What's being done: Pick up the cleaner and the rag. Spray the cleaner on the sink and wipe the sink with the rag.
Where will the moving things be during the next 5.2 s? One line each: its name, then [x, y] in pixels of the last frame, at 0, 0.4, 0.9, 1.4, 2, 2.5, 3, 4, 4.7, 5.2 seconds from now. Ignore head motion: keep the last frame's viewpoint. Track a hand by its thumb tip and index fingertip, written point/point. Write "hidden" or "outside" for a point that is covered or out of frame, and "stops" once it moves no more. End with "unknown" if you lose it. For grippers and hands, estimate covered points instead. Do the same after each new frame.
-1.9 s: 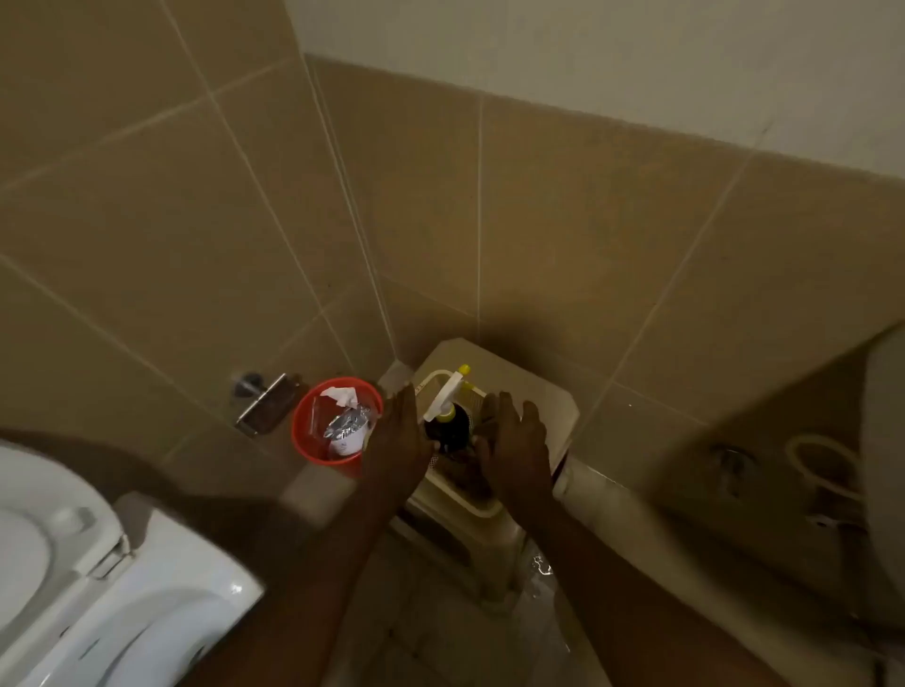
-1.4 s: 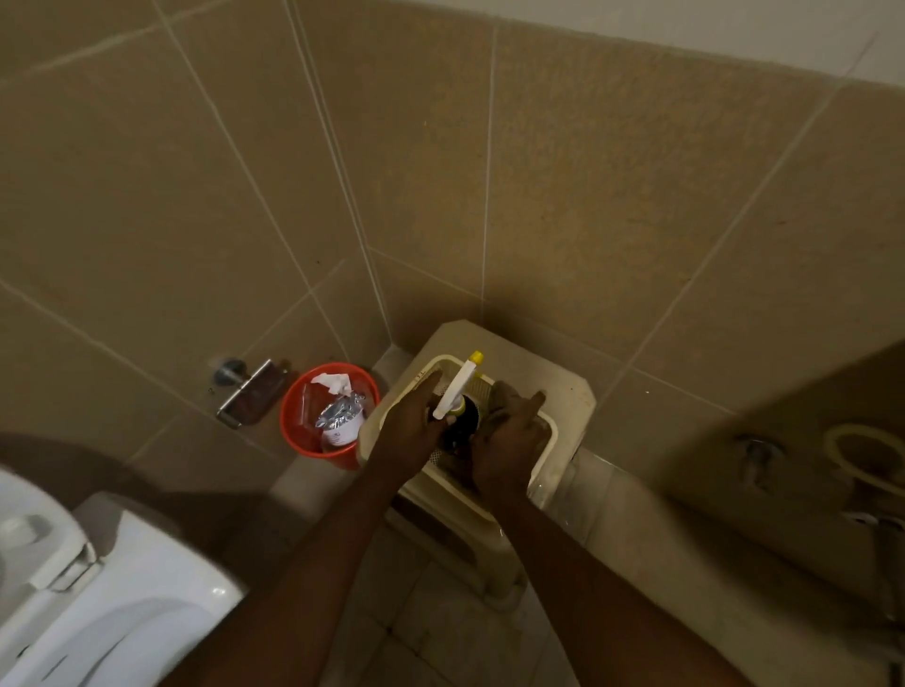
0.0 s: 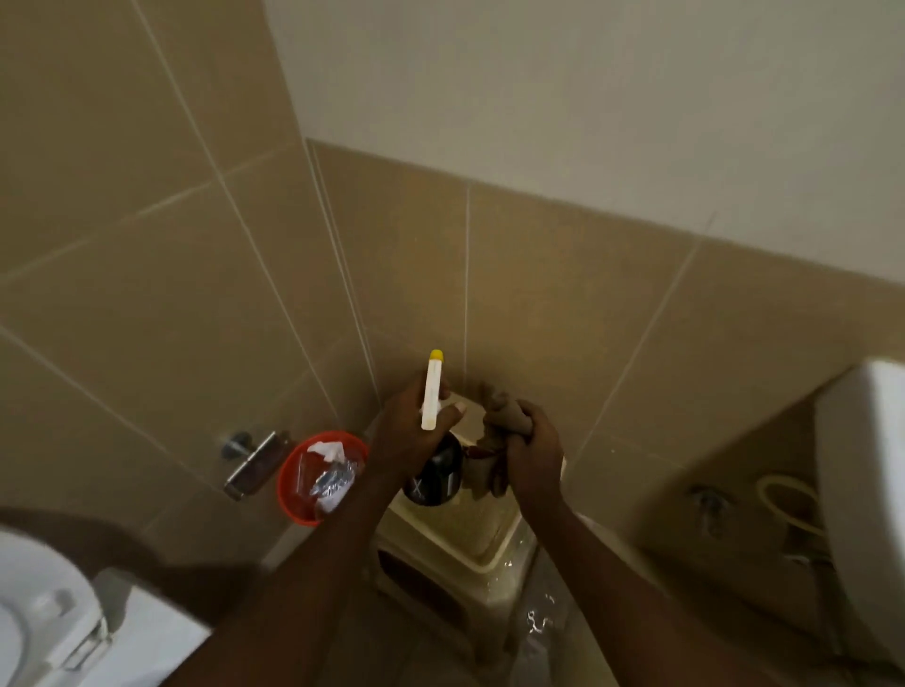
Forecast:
black spray bottle with white and yellow nozzle: [433, 456] [519, 265] hidden hidden hidden hidden hidden outside outside outside
brown rag with red stripes: [493, 439] [650, 180] hidden hidden hidden hidden hidden outside outside outside
left hand: [465, 402]/[451, 392] [582, 142]/[548, 151] unknown
right hand: [511, 432]/[500, 408] [655, 181]/[666, 115] unknown

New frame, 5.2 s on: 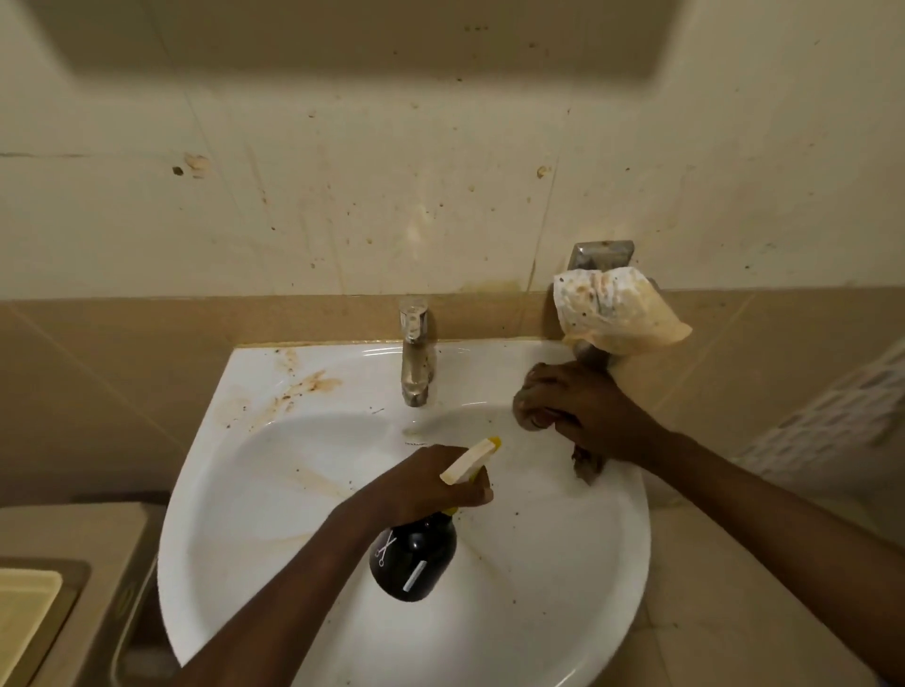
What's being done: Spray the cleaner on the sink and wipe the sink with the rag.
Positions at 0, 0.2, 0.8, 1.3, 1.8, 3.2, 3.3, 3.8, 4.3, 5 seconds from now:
black spray bottle with white and yellow nozzle: [420, 538] [421, 540] [420, 550] [415, 554] [409, 598] [377, 606] [366, 605] outside outside outside
brown rag with red stripes: [563, 418] [546, 405] [583, 456] [577, 472] [576, 468] [588, 512] [581, 553] [587, 586] [553, 672] [547, 671]
left hand: [494, 492]/[483, 492] [489, 483]/[474, 491] [490, 501]/[474, 505] [492, 516]/[472, 514] [507, 595]/[481, 583] [468, 604]/[442, 585] [460, 601]/[435, 584] outside outside outside
right hand: [555, 416]/[526, 401] [516, 388]/[501, 378] [577, 449]/[561, 440] [558, 477]/[559, 487] [575, 465]/[560, 450] [577, 502]/[587, 500] [562, 544]/[575, 533] [567, 560]/[576, 549] [536, 650]/[544, 634] [535, 671]/[524, 649]

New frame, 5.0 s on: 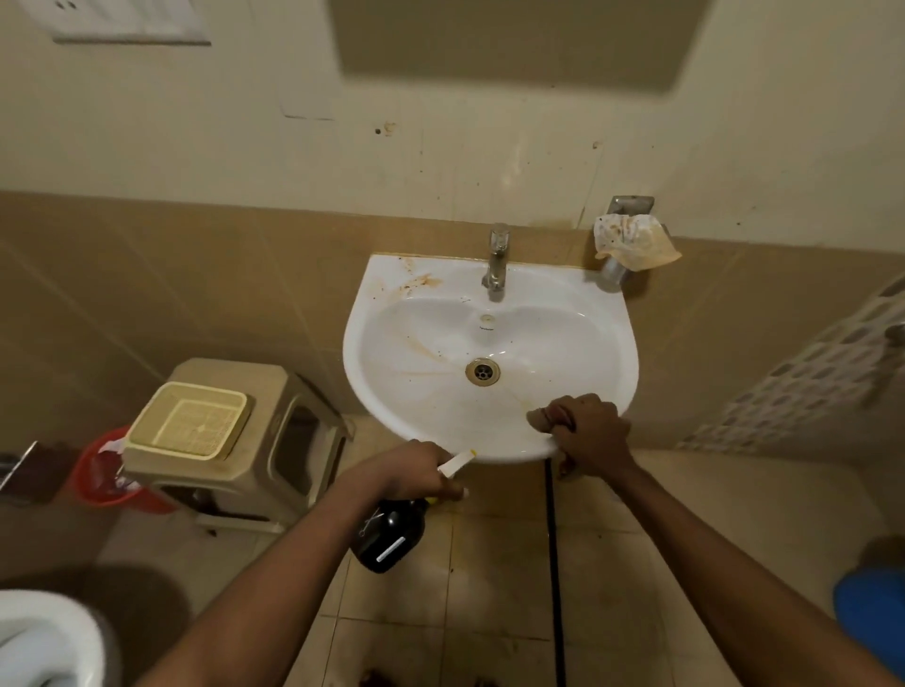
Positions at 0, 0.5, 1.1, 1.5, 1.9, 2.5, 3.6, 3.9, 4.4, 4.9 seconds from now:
black spray bottle with white and yellow nozzle: [396, 523] [322, 485] [273, 431] [247, 395] [263, 363] [276, 324] [260, 319] [272, 341] [276, 354] [269, 331]
brown rag with red stripes: [560, 429] [465, 443] [388, 411] [359, 387] [358, 392] [348, 363] [352, 375] [358, 378] [400, 407] [357, 372]
left hand: [463, 493]/[446, 491] [385, 456]/[373, 453] [332, 406]/[320, 406] [310, 370]/[299, 363] [321, 344]/[315, 338] [334, 316]/[327, 310] [316, 323]/[305, 313] [320, 348]/[321, 346] [322, 362]/[322, 358] [325, 337]/[322, 330]
right hand: [554, 426]/[548, 421] [449, 443]/[430, 424] [364, 406]/[360, 389] [340, 378]/[343, 364] [341, 381]/[347, 366] [334, 355]/[339, 339] [338, 373]/[341, 353] [338, 370]/[345, 358] [377, 394]/[383, 381] [339, 349]/[348, 341]

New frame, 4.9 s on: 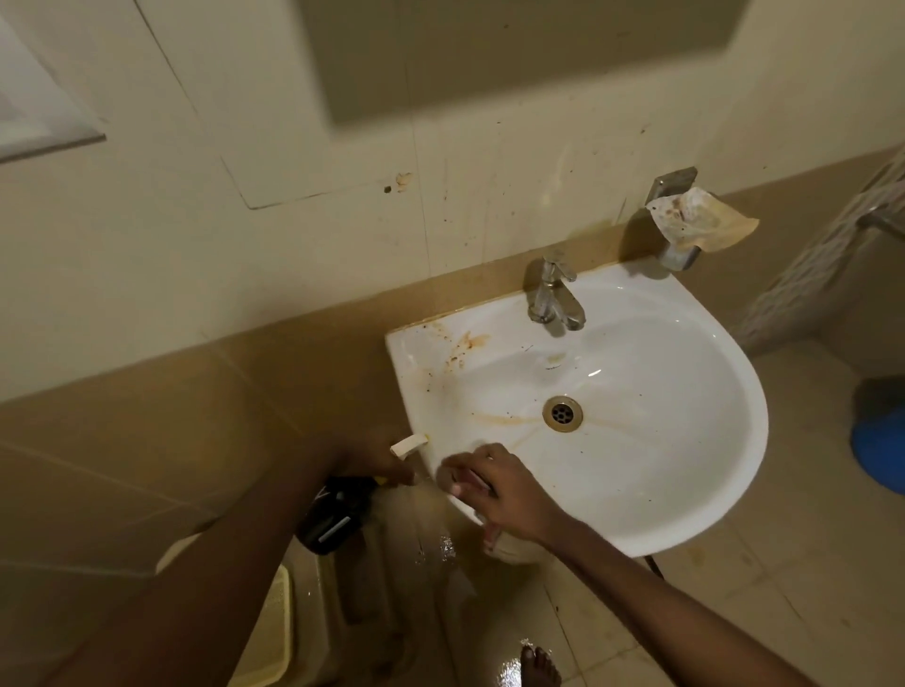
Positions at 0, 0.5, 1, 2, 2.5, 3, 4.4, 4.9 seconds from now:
black spray bottle with white and yellow nozzle: [344, 504] [332, 495] [322, 440] [331, 378] [354, 361] [339, 361] [389, 351] [346, 349]
brown rag with red stripes: [484, 503] [443, 477] [425, 413] [428, 402] [420, 404] [419, 399] [431, 400] [429, 384]
left hand: [417, 475]/[409, 467] [399, 455]/[392, 444] [388, 417]/[373, 418] [399, 371]/[379, 370] [421, 347]/[404, 354] [409, 341]/[388, 352] [462, 345]/[439, 346] [429, 338]/[401, 343]
right hand: [451, 486]/[442, 464] [420, 429]/[421, 407] [414, 380]/[411, 378] [397, 373]/[409, 373] [403, 389]/[402, 388] [401, 381]/[400, 386] [411, 370]/[416, 366] [409, 358]/[413, 358]

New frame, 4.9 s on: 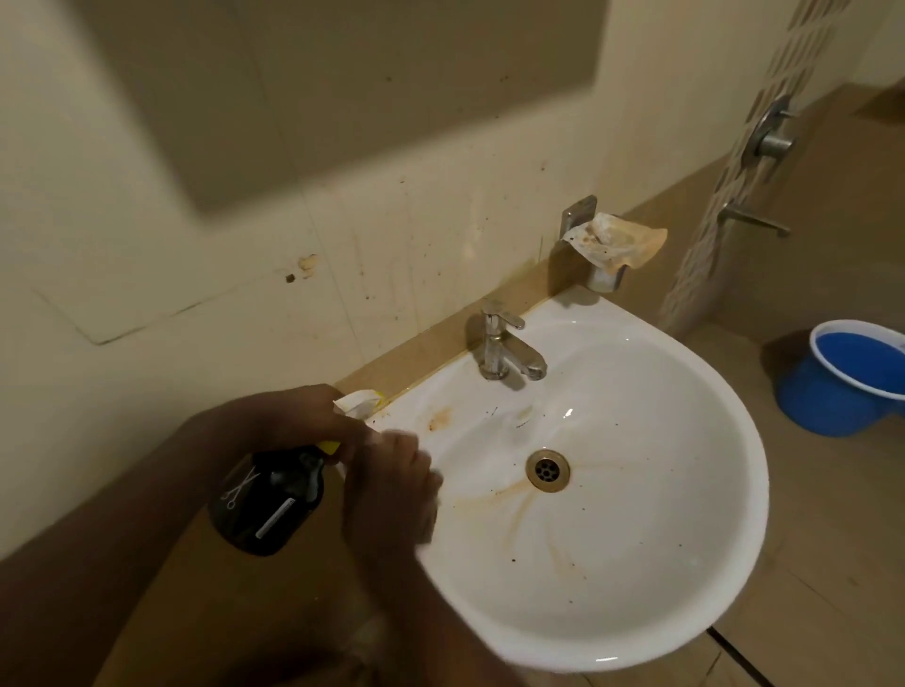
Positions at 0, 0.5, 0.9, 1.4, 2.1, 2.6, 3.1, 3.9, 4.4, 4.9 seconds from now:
black spray bottle with white and yellow nozzle: [280, 486] [300, 469] [316, 466] [335, 460] [315, 528] [358, 586] [374, 628] outside outside outside
brown rag with red stripes: [396, 489] [397, 500] [409, 492] [411, 500] [442, 435] [473, 421] [443, 488] [526, 592] [470, 532] [529, 560]
left hand: [384, 437]/[351, 454] [397, 440]/[366, 449] [400, 439]/[379, 445] [412, 424]/[394, 430] [386, 462]/[369, 477] [440, 513]/[423, 530] [434, 540]/[423, 559] [498, 588]/[476, 615] [495, 605]/[489, 635] [607, 666]/[593, 686]
right hand: [364, 464]/[368, 463] [368, 473]/[365, 473] [384, 458]/[386, 458] [385, 460]/[382, 467] [419, 397]/[425, 389] [441, 420]/[434, 402] [418, 491]/[401, 488] [509, 598]/[477, 578] [441, 529]/[431, 496] [502, 584]/[473, 568]

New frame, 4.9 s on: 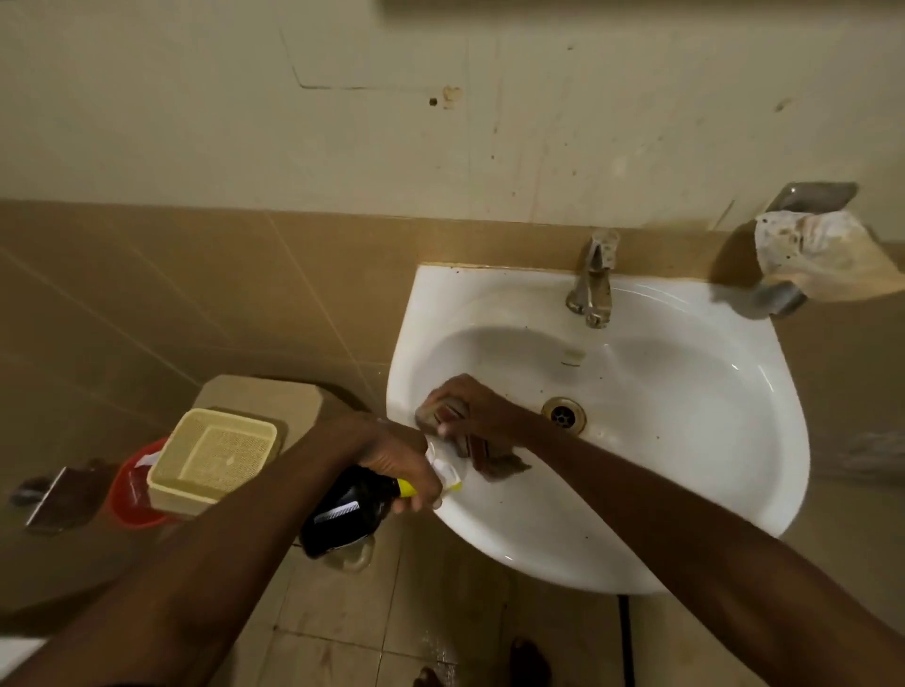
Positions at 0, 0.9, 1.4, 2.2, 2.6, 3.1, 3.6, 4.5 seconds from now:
black spray bottle with white and yellow nozzle: [361, 503] [421, 498] [479, 526] [551, 508] [559, 456] [523, 416] [511, 425] [514, 467]
brown rag with red stripes: [470, 436] [615, 530] [616, 517] [738, 472] [721, 361] [679, 345] [685, 368] [681, 501]
left hand: [435, 511]/[419, 510] [496, 536]/[485, 518] [555, 567]/[536, 532] [614, 528]/[608, 499] [641, 444]/[607, 434] [602, 406]/[578, 408] [597, 444]/[555, 441] [574, 478]/[554, 462]
right hand: [437, 428]/[433, 407] [598, 540]/[567, 516] [584, 529]/[561, 500] [698, 466]/[710, 453] [694, 370]/[680, 372] [663, 349]/[639, 347] [661, 376]/[643, 383] [646, 509]/[626, 483]

